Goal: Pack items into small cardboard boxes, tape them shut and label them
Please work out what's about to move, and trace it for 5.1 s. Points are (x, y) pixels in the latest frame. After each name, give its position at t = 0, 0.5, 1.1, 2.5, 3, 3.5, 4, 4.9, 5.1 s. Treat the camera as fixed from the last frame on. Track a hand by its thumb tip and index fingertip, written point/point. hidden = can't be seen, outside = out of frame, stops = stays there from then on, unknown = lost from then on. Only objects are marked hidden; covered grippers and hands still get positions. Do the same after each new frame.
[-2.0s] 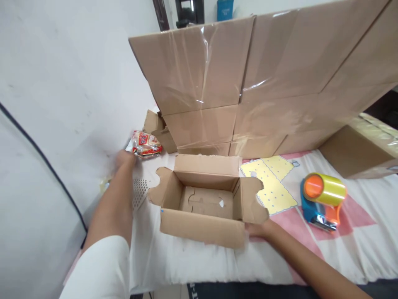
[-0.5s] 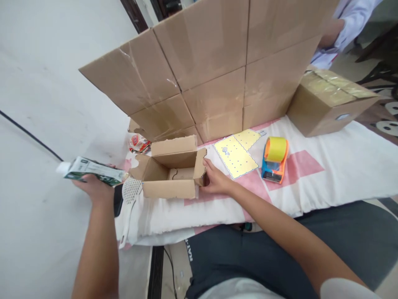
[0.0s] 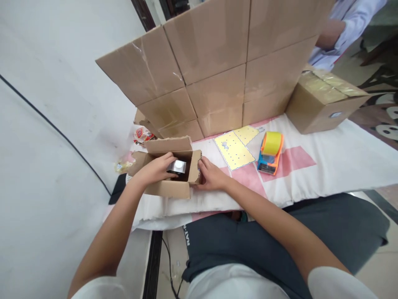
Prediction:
small oblong cardboard box: (168, 169) (173, 167) (173, 168) (183, 176) (183, 175) (182, 169) (182, 169) (178, 171) (178, 171)
green and white drink carton: (175, 167) (181, 167) (182, 171) hidden hidden hidden hidden hidden hidden
orange and blue tape dispenser with yellow roll: (271, 153) (271, 153) (271, 153) (271, 153) (271, 153) (269, 153) (265, 159) (255, 177) (251, 178)
left hand: (178, 175)/(180, 164) (177, 173)/(179, 164) (177, 176)/(184, 167) (153, 178)/(146, 171) (186, 188)/(182, 170) (189, 180)/(184, 165) (189, 179)/(181, 164) (261, 182)/(248, 148) (258, 187)/(247, 152)
right hand: (195, 189)/(192, 161) (196, 186)/(195, 156) (196, 188)/(193, 159) (204, 173)/(198, 155) (215, 160)/(210, 152) (279, 148)/(279, 147) unknown

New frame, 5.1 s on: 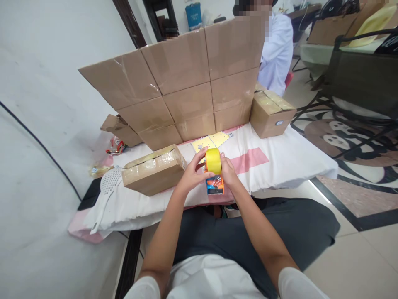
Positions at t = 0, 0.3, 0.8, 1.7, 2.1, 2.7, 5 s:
orange and blue tape dispenser with yellow roll: (214, 170) (212, 171) (217, 161) (232, 151) (237, 153) (251, 148) (239, 153)
strip of clear tape: hidden hidden hidden (221, 173) (223, 180) (227, 172) (216, 193)
left hand: (216, 175)/(210, 149) (213, 177)/(208, 150) (217, 171)/(217, 173) (222, 170)/(222, 176) (228, 176)/(224, 180) (227, 173)/(229, 175) (218, 192)/(221, 200)
right hand: (223, 154)/(206, 161) (208, 162)/(201, 163) (214, 156)/(210, 154) (226, 150)/(225, 149) (230, 149)/(231, 149) (256, 151)/(247, 139) (256, 148)/(237, 145)

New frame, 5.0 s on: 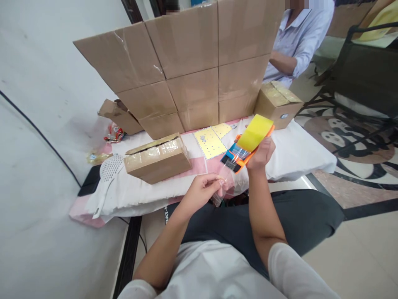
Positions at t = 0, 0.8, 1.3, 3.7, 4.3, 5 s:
orange and blue tape dispenser with yellow roll: (249, 143) (244, 140) (240, 142) (247, 144) (232, 146) (232, 146)
strip of clear tape: (223, 181) (218, 168) (213, 180) (182, 167) (159, 176) (82, 173)
left hand: (224, 180)/(226, 188) (216, 178)/(216, 172) (215, 180)/(211, 179) (181, 162)/(184, 163) (166, 180)/(169, 171) (124, 163)/(119, 155)
right hand: (266, 138)/(245, 135) (255, 136)/(242, 141) (254, 134)/(241, 140) (245, 135)/(251, 135) (157, 176)/(163, 173) (85, 162)/(109, 160)

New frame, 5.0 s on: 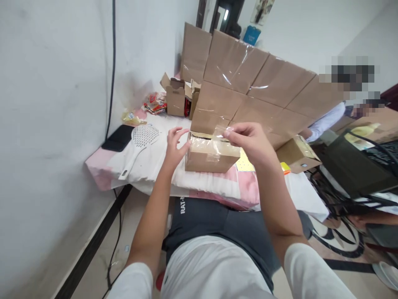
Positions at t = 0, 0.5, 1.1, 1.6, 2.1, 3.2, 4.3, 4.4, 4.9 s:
strip of clear tape: (215, 141) (194, 136) (193, 141) (194, 141) (195, 144) (199, 141) stops
left hand: (190, 142)/(188, 133) (185, 139)/(191, 134) (193, 152)/(195, 148) (196, 153)/(198, 151) (201, 158)/(201, 154) (202, 164)/(202, 153) (193, 168)/(193, 155) (193, 168)/(195, 154) (198, 167)/(201, 153)
right hand: (221, 134)/(227, 141) (194, 134)/(198, 137) (193, 139)/(195, 140) (194, 136)/(197, 133) unknown

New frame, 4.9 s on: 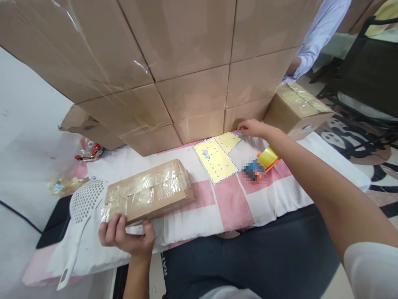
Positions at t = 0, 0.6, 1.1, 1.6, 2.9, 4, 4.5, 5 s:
small oblong cardboard box: (148, 194) (146, 190) (146, 190) (146, 190) (146, 190) (153, 187) stops
small white and blue label sticker: (240, 134) (242, 121) (226, 123) (231, 125) (237, 127) (181, 177) stops
left hand: (147, 220)/(126, 216) (239, 135)/(234, 132) (224, 124)/(222, 124) (226, 127)/(229, 127) (238, 125)/(233, 122) (165, 186)/(158, 170) stops
right hand: (242, 132)/(238, 134) (243, 123)/(232, 117) (231, 125)/(219, 120) (232, 129)/(222, 118) (245, 130)/(242, 130) (188, 178)/(185, 178) (189, 177)/(183, 178) (189, 175)/(182, 176)

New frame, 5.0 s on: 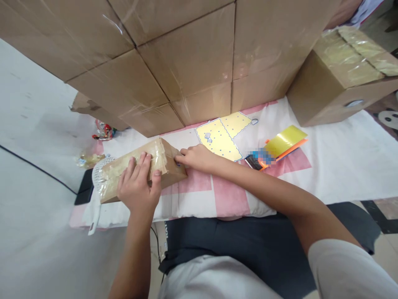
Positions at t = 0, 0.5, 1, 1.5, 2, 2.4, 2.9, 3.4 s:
right hand: (186, 159)/(180, 160) (181, 161)/(181, 159) (181, 163)/(182, 164) (183, 160)/(180, 161) (178, 162)/(181, 153) (179, 162)/(175, 163) (177, 163)/(172, 164) (178, 162)/(178, 165)

